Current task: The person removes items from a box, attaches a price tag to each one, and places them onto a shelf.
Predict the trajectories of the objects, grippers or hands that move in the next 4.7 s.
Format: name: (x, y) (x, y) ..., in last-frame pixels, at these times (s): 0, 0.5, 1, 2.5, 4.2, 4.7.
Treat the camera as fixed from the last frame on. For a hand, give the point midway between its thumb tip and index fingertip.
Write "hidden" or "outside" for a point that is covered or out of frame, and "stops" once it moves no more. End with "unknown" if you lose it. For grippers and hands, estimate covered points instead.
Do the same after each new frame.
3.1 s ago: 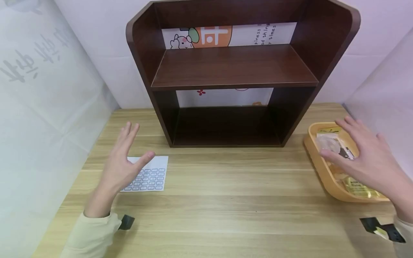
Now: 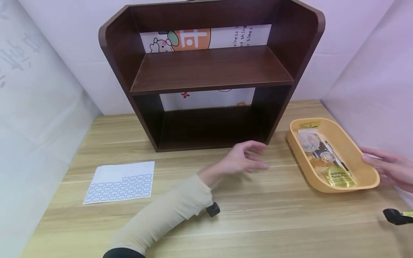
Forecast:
small glass perfume bottle: (324, 160) (324, 160) (324, 160) (325, 161) (335, 159) (308, 156)
left hand: (272, 157) (305, 160) (327, 162) (332, 162) (343, 156) (316, 153)

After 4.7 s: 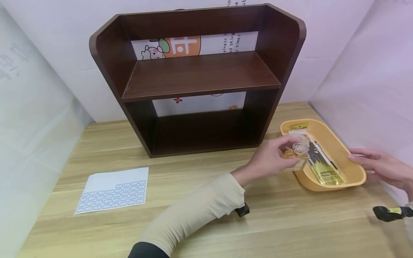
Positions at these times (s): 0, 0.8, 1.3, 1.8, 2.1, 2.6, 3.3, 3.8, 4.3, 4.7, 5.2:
small glass perfume bottle: (297, 156) (251, 157) (227, 163) (212, 171) (207, 172) (206, 174) (204, 178) stops
left hand: (304, 152) (259, 155) (236, 161) (220, 168) (215, 171) (212, 172) (180, 173) (139, 171) (114, 176) (111, 180) (99, 181)
right hand: (354, 154) (344, 138) (321, 132) (290, 137) (272, 143) (247, 151) (221, 154) (198, 151) (178, 145) (166, 150) (161, 155)

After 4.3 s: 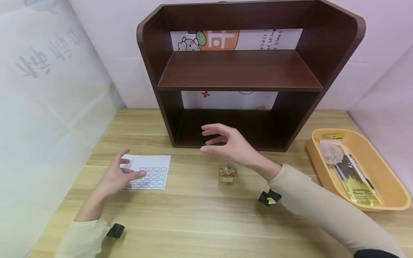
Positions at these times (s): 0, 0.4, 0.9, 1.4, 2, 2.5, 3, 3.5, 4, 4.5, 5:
white sheet of blue-bordered labels: (141, 171) (141, 171) (138, 171) (136, 171) (134, 171) (137, 172) (145, 179) (161, 174) (175, 172) (178, 159) (185, 151)
left hand: (141, 161) (138, 164) (127, 163) (124, 162) (123, 161) (126, 157) (139, 155) (160, 147) (170, 141) (172, 147) (188, 154)
right hand: (206, 140) (194, 143) (189, 148) (186, 149) (187, 151) (189, 150) (191, 150) (189, 154) (195, 162) (200, 154) (208, 147)

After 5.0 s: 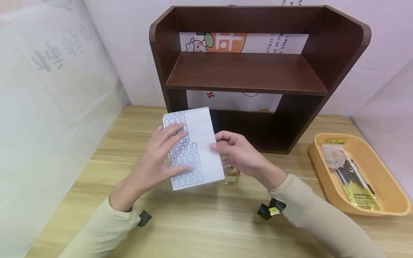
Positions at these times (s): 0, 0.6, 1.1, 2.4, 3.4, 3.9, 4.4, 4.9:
white sheet of blue-bordered labels: (193, 148) (203, 152) (201, 146) (219, 149) (219, 148) (222, 147) (220, 146) (217, 146)
small blue-bordered price sticker: (194, 147) (201, 145) (202, 143) (224, 142) (224, 144) (227, 143) (227, 142) (223, 142)
left hand: (194, 152) (203, 151) (204, 145) (220, 146) (221, 147) (223, 146) (222, 146) (219, 146)
right hand: (214, 146) (221, 142) (228, 138) (230, 142) (231, 144) (233, 143) (233, 143) (228, 142)

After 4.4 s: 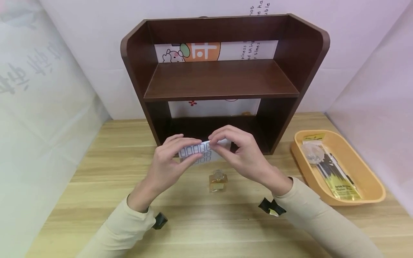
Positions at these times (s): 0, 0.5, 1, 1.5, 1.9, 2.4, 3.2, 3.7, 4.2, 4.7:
white sheet of blue-bordered labels: (202, 151) (198, 152) (198, 150) (197, 151) (197, 150) (196, 152) (182, 158) (142, 166) (109, 177) (117, 179)
small blue-bordered price sticker: (208, 146) (205, 146) (205, 146) (205, 147) (205, 152) (204, 157) (211, 156) (221, 165) (227, 177) (227, 186)
left hand: (205, 151) (201, 151) (201, 150) (201, 151) (199, 151) (197, 153) (180, 156) (138, 161) (106, 171) (114, 177)
right hand: (215, 147) (210, 146) (210, 147) (210, 149) (212, 152) (211, 157) (221, 160) (231, 167) (237, 179) (236, 187)

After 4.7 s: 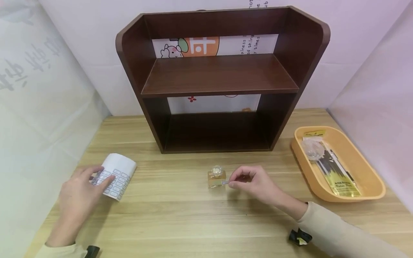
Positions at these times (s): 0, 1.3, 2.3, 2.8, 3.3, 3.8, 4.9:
left hand: (112, 173) (195, 176) (216, 177) stops

